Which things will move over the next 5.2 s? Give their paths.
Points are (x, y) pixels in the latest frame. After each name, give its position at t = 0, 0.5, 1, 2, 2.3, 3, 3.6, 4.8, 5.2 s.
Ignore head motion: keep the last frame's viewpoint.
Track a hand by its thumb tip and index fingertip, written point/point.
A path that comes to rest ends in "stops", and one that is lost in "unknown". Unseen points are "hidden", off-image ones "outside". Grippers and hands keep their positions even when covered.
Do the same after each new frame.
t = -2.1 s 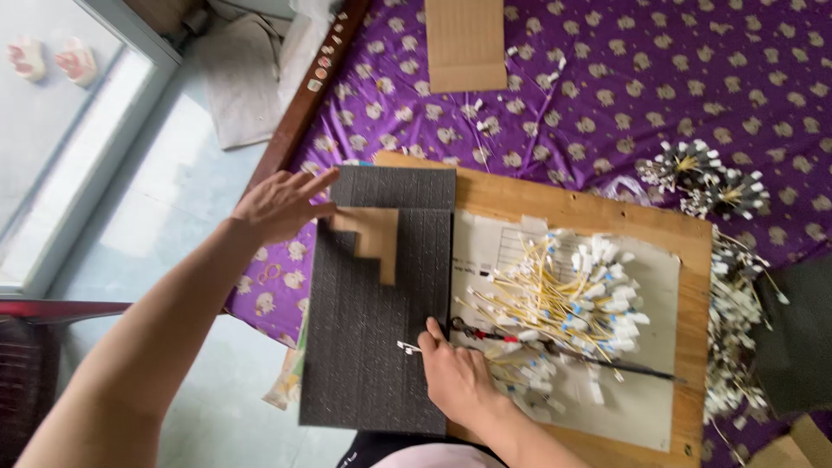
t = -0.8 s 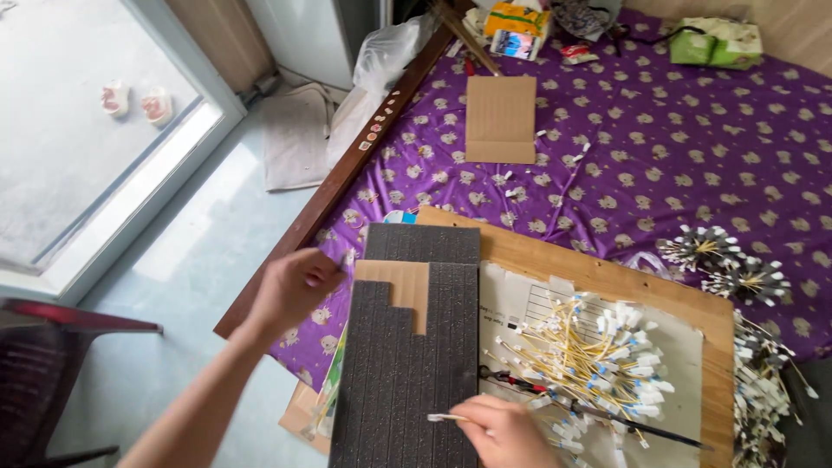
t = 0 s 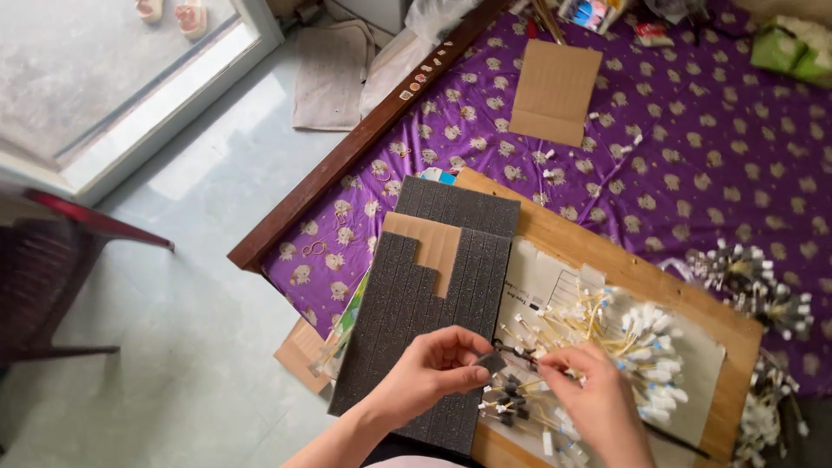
yellow wire with white connectors: (546, 365) (556, 368) (563, 374) (554, 334) (546, 336) (544, 343) (532, 345) (513, 363) (506, 366)
small dark foam strip: (491, 364) (428, 306) (362, 245) (282, 266) (445, 346) (522, 342) hidden (492, 363) (487, 367)
left hand: (487, 377)/(488, 354) (427, 314)/(427, 310) (371, 237)/(368, 250) (297, 263)/(287, 265) (445, 358)/(436, 354) (531, 350)/(519, 361) (525, 343)/(507, 355) (487, 377)/(488, 333) (467, 358)/(479, 328)
right hand: (541, 371)/(540, 366) (551, 372)/(551, 366) (550, 370)/(554, 370) (544, 333)/(544, 328) (540, 344)/(536, 335) (538, 345)/(530, 340) (541, 349)/(539, 345) (510, 366)/(508, 367) (504, 373)/(508, 380)

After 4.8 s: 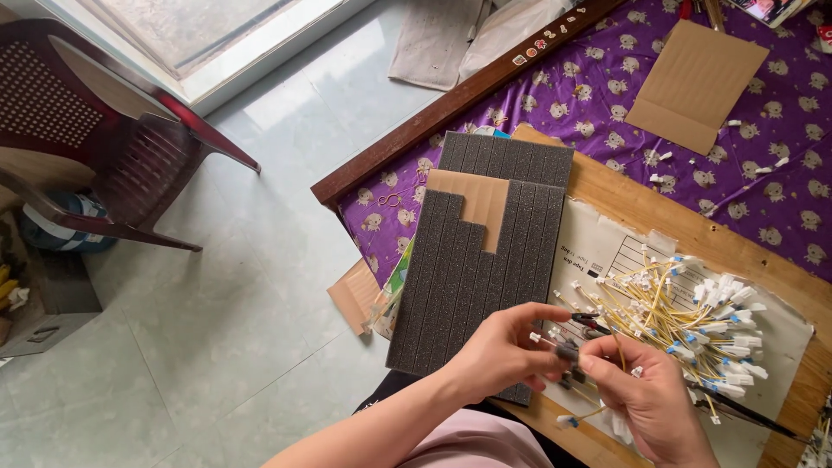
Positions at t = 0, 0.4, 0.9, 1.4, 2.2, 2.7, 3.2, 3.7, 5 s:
yellow wire with white connectors: (591, 358) (583, 359) (580, 357) (564, 337) hidden hidden hidden hidden hidden
yellow wire with white connectors: hidden hidden hidden hidden (605, 327) (606, 321) (605, 327) (619, 338) (625, 360)
small dark foam strip: hidden hidden hidden hidden hidden (510, 243) (570, 335) (600, 335) (603, 352)
left hand: (563, 363)/(571, 320) (550, 338)/(565, 313) (559, 360)/(566, 337) (569, 338)/(569, 332) (467, 245)/(476, 235) (503, 261)/(490, 249) (564, 344)/(554, 338) (600, 343)/(584, 346) (610, 361)/(599, 323)
right hand: (584, 360)/(581, 361) (575, 365)/(577, 374) (572, 361)/(565, 365) (659, 337)/(648, 304) (603, 330)/(597, 329) (605, 325)/(598, 325) (602, 330)/(597, 324) (614, 344)/(613, 337) (624, 365)/(623, 370)

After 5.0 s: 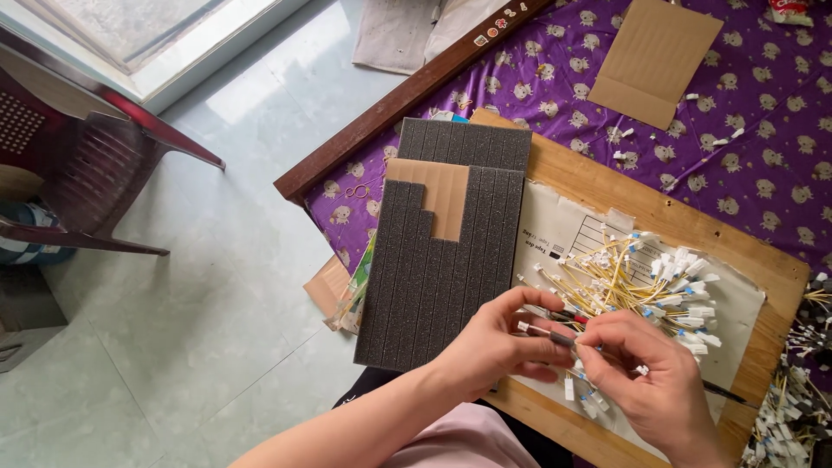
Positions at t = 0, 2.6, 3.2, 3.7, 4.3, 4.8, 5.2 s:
wooden work board: (582, 286) (513, 224) (541, 210) stops
yellow wire with white connectors: hidden hidden (505, 258) (520, 269) (520, 229) (519, 226) (518, 220)
left hand: (567, 349)/(558, 310) (305, 180)/(311, 196) (488, 266)/(497, 257) (528, 267)/(528, 263) (417, 191)/(421, 194) (379, 162)/(373, 135) (410, 155)/(397, 156)
right hand: (582, 351)/(580, 355) (646, 271)/(632, 261) (516, 269)/(502, 244) (526, 292)/(517, 228) (519, 239)/(515, 228) (516, 236)/(512, 227) (523, 228)/(512, 220)

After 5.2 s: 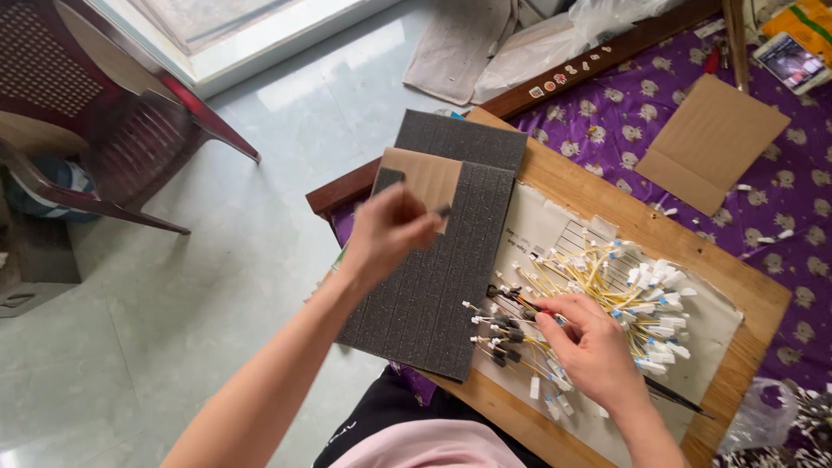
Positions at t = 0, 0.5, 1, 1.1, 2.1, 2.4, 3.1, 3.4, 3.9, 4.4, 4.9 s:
yellow wire with white connectors: (538, 309) (543, 315) (547, 318) (548, 320) (538, 353) (534, 353) hidden hidden hidden hidden hidden
yellow wire with white connectors: hidden hidden hidden hidden hidden hidden (592, 279) (603, 305) (535, 309) (541, 310) (545, 314)
small dark foam strip: (442, 212) (530, 318) (533, 318) (534, 319) (529, 350) hidden hidden hidden hidden hidden hidden
small dark foam strip: hidden hidden hidden hidden hidden hidden hidden (414, 223) (476, 286) (526, 314) (528, 313)
left hand: (439, 224)/(426, 222) (527, 326)/(518, 325) (524, 314)/(513, 325) (518, 314)/(521, 335) (514, 344)/(530, 303) (528, 363)/(533, 330) (403, 217)/(415, 213) (411, 227)/(409, 204) (471, 290)/(467, 269) (520, 322)/(510, 319) (519, 310)/(504, 320)
right hand: (542, 320)/(532, 307) (545, 324)/(533, 310) (550, 324)/(548, 322) (553, 322)/(553, 325) (539, 361)/(540, 371) (535, 365)/(537, 380) (592, 272)/(593, 269) (601, 297)/(601, 298) (537, 311)/(533, 308) (544, 318)/(528, 301) (546, 322)/(543, 316)

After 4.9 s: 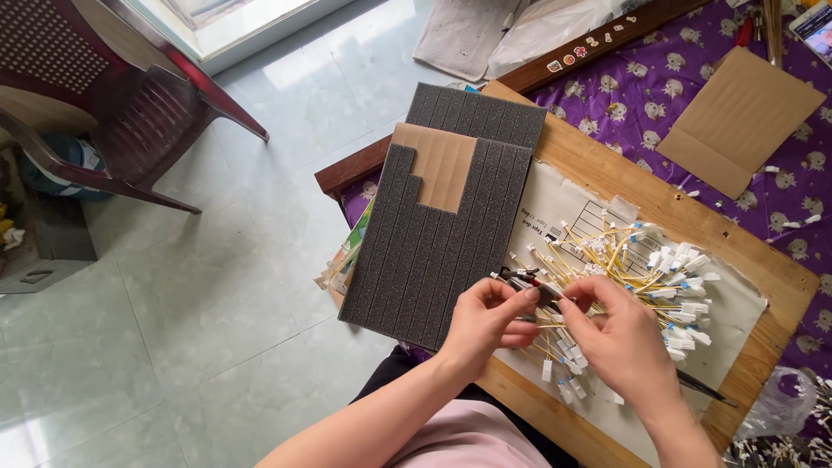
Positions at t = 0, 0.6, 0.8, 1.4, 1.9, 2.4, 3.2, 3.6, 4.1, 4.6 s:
yellow wire with white connectors: (562, 298) (558, 322) (551, 326) (549, 333) (555, 323) hidden hidden hidden hidden hidden
yellow wire with white connectors: hidden hidden hidden hidden (593, 262) (596, 296) (562, 295) (556, 295) (558, 295) (562, 312)
small dark foam strip: (546, 296) (545, 333) (541, 320) hidden hidden hidden hidden hidden hidden hidden
small dark foam strip: hidden hidden hidden hidden (416, 191) (410, 201) (535, 309) (542, 299) (545, 293) (547, 293)
left hand: (537, 293)/(520, 303) (543, 334)/(555, 314) (540, 334)/(543, 298) (541, 350)/(544, 312) (476, 266)/(486, 262) (405, 212)/(407, 190) (528, 316)/(520, 306) (537, 310)/(526, 304) (543, 290)/(522, 294) (514, 258)/(563, 299)
right hand: (564, 305)/(561, 299) (564, 330)/(563, 333) (557, 336)/(555, 340) (551, 340)/(549, 347) (595, 259)/(594, 257) (598, 296)/(594, 299) (563, 304)/(562, 301) (563, 305)/(560, 304) (562, 308)/(560, 302) (569, 316)/(570, 319)

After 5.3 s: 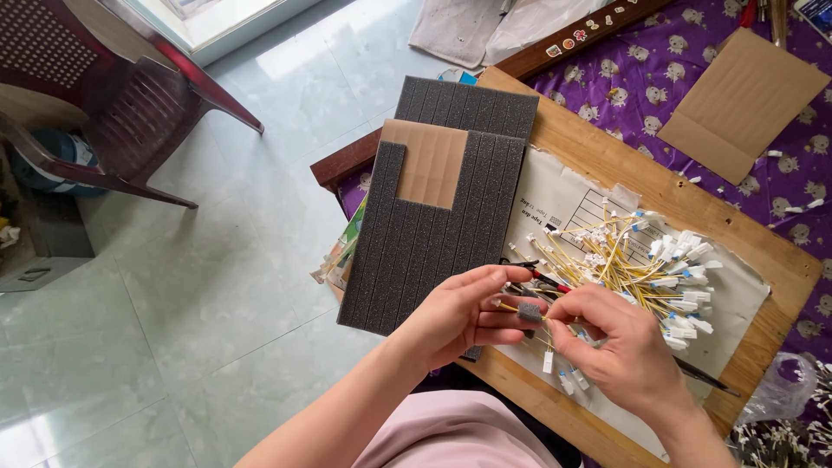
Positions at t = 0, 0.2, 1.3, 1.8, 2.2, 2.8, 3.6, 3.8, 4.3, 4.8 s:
yellow wire with white connectors: hidden hidden hidden (591, 242) (626, 255) (558, 290) (565, 294) (570, 298) (562, 326) (563, 330)
small dark foam strip: hidden hidden (401, 161) (399, 166) (398, 158) (526, 296) (555, 290) (555, 297) (550, 328) (552, 329)
left hand: (505, 274)/(529, 277) (516, 297)/(534, 280) (514, 316)/(533, 308) (389, 181)/(402, 152) (402, 170)/(392, 153) (517, 300)/(513, 290) (543, 289)/(521, 296) (529, 287)/(553, 319) (552, 341)/(552, 306) (535, 321)/(546, 288)
right hand: (550, 322)/(552, 329) (543, 323)/(547, 330) (595, 241)/(588, 241) (589, 226)/(588, 222) (631, 231)/(625, 227) (561, 299)/(548, 280) (566, 302)/(558, 291) (577, 301)/(573, 304) (567, 333)/(564, 335) (563, 338)/(564, 349)

